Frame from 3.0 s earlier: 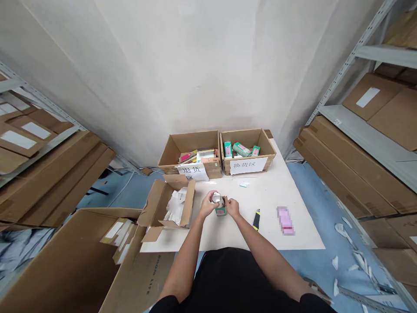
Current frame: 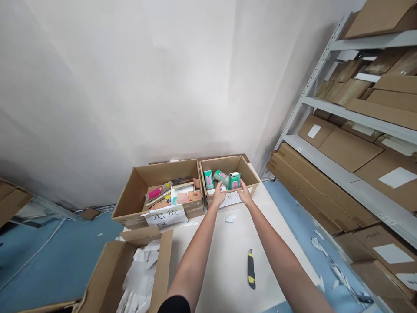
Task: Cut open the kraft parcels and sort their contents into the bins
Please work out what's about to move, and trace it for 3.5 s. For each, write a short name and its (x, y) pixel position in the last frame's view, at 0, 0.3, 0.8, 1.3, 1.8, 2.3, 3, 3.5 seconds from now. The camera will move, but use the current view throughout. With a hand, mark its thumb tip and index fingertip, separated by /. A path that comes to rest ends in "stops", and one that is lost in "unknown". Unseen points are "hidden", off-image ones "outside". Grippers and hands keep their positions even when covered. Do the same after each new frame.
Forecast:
open kraft parcel box with white padding: (134, 276) (134, 276) (134, 276) (150, 272) (159, 267) (173, 246) (352, 299) outside
left hand: (227, 192)/(224, 181) (215, 205)/(210, 192) outside unknown
right hand: (237, 191)/(237, 180) (232, 205)/(231, 191) (189, 263)/(183, 245) (140, 297)/(139, 279) outside/(154, 300) (177, 311)/(174, 312) outside outside

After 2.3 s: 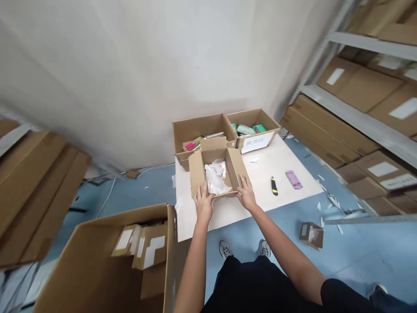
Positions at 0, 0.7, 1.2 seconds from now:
open kraft parcel box with white padding: (217, 172) (348, 186) outside
left hand: (213, 198)/(215, 197) (338, 201)/(343, 202) (401, 229)/(416, 233)
right hand: (237, 193)/(235, 193) (373, 222)/(372, 220) outside

